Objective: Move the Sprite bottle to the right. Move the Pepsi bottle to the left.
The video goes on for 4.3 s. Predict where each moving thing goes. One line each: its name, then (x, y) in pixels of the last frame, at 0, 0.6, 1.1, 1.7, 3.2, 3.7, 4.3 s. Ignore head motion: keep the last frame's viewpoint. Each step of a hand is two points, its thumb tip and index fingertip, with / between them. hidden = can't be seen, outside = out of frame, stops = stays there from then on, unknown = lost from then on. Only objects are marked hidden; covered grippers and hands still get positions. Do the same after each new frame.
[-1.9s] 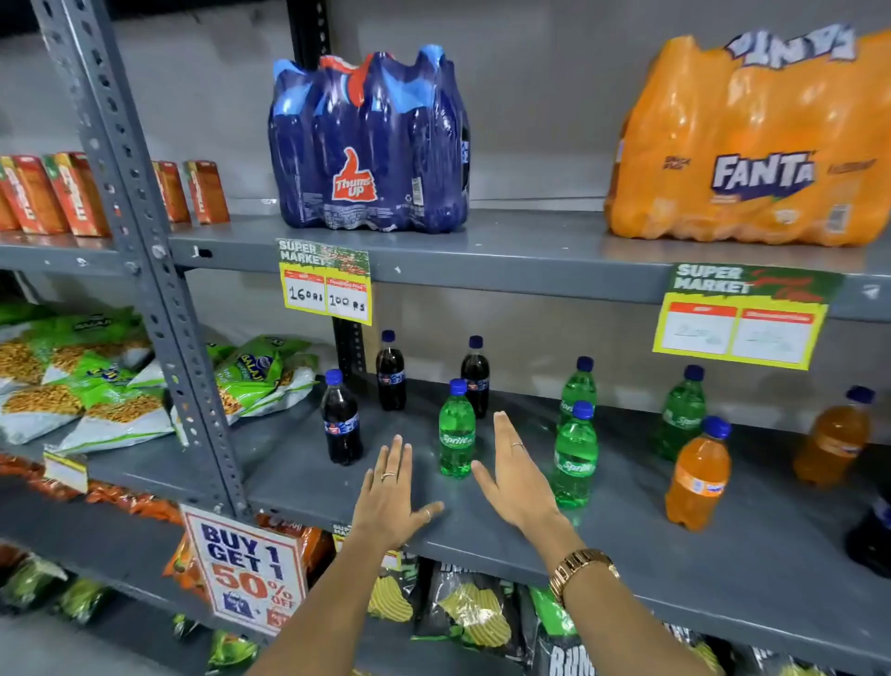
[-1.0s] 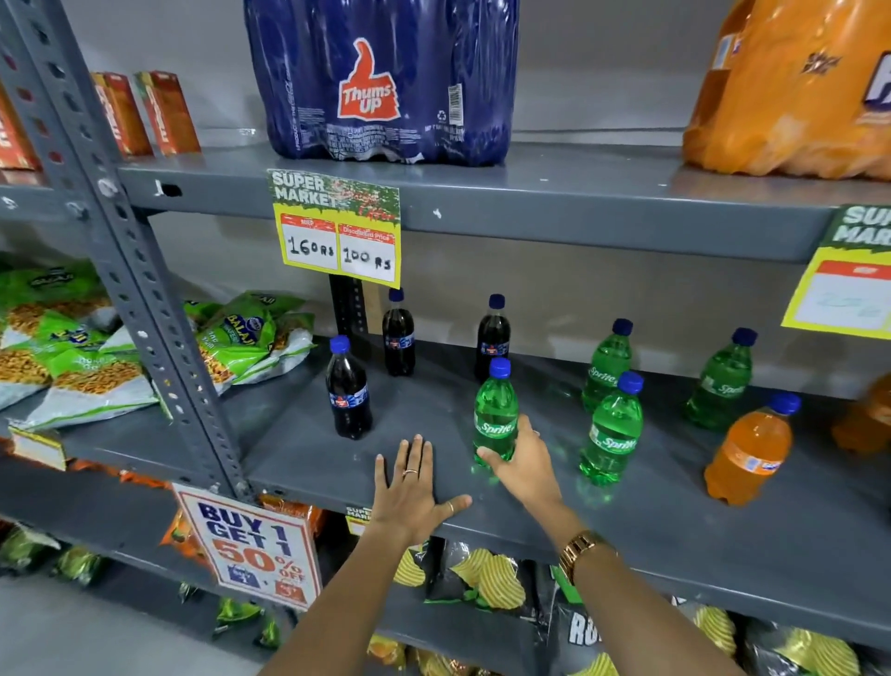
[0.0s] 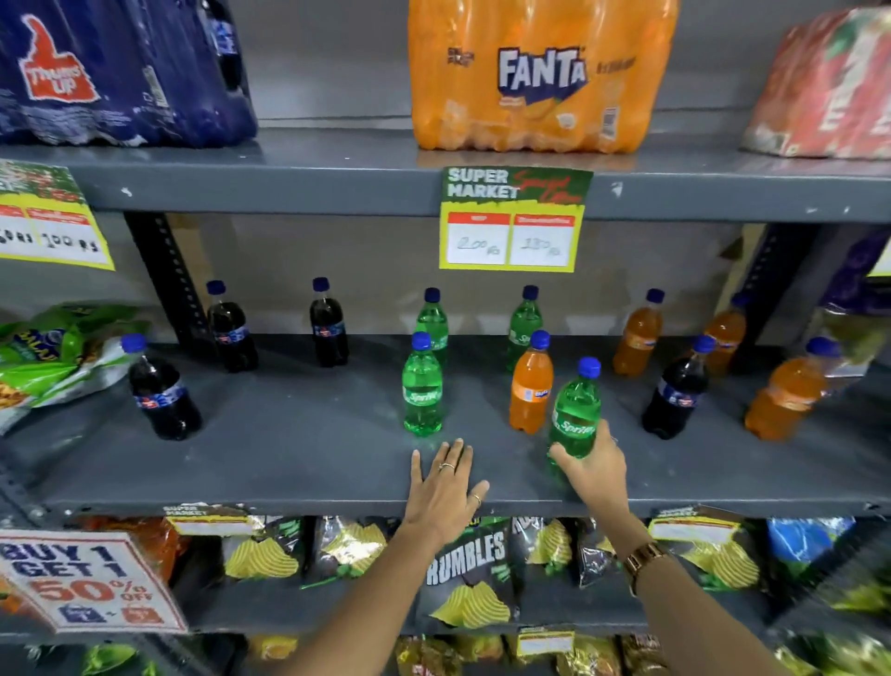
green Sprite bottle: (575, 414) (583, 389) stops
dark Pepsi bottle: (677, 392) (677, 392) (679, 389) (668, 395) (313, 389) (306, 384) (303, 385)
left hand: (484, 475)/(467, 438) (526, 475)/(498, 440) (561, 473)/(527, 439) (556, 477)/(514, 438) (317, 493)/(263, 438) (316, 490)/(263, 437) (372, 475)/(345, 443)
right hand: (553, 448)/(577, 431) (565, 421)/(589, 395) (661, 424)/(693, 423) (636, 425)/(673, 414) (287, 430)/(326, 409) (283, 433)/(327, 394) (453, 415)/(456, 416)

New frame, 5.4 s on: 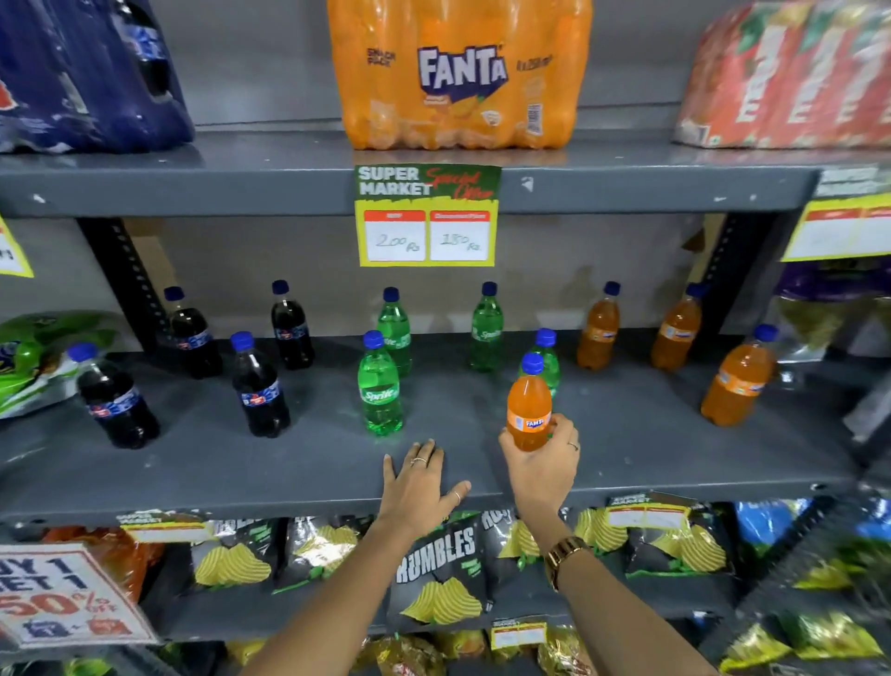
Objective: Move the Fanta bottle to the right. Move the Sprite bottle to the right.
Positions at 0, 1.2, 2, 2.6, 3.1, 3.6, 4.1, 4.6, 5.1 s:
green Sprite bottle: (547, 365) (547, 365) (547, 365) (547, 365) (510, 383) (495, 382) (495, 385) (501, 384) (502, 384)
orange Fanta bottle: (529, 406) (634, 379) stops
left hand: (468, 478)/(441, 443) (552, 466)/(516, 428) (550, 468)/(512, 428) (538, 470)/(491, 428) (492, 478)/(447, 432) (488, 479)/(444, 432) (483, 482)/(437, 435) (471, 487)/(432, 437) (379, 478)/(334, 439)
right hand: (508, 433)/(548, 422) (616, 402)/(659, 383) (617, 423)/(644, 399) (567, 429)/(578, 414) (498, 422)/(512, 398) (482, 421)/(497, 401) (482, 428)/(522, 394) (484, 426)/(513, 395) (427, 428)/(432, 437)

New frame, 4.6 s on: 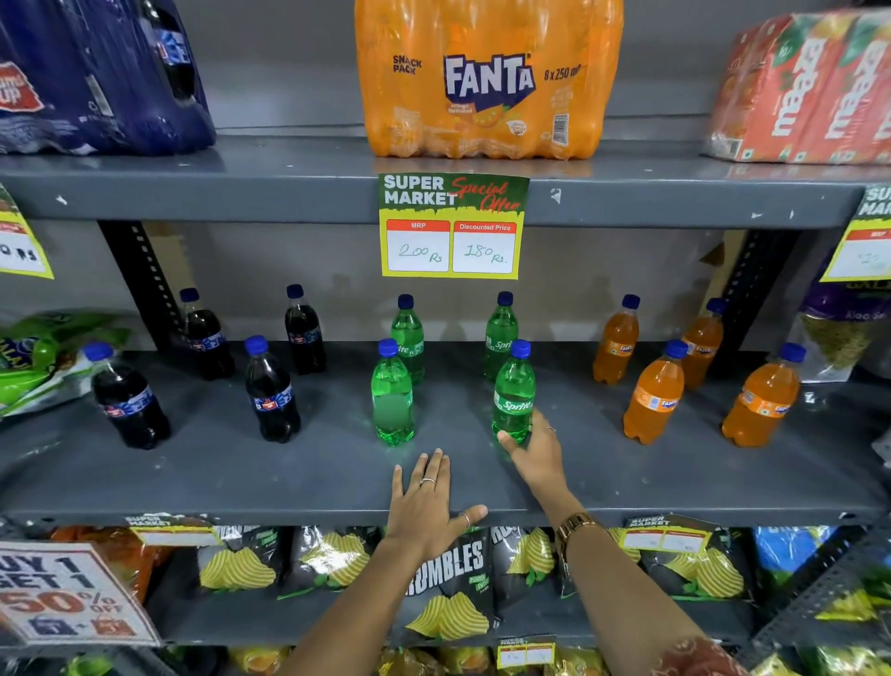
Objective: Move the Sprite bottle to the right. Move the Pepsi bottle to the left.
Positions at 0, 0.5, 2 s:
left hand: (481, 502)/(442, 448) (387, 489)/(343, 447) (267, 500)/(226, 449)
right hand: (495, 439)/(525, 408) (437, 439)/(443, 449) (246, 441)/(286, 414)

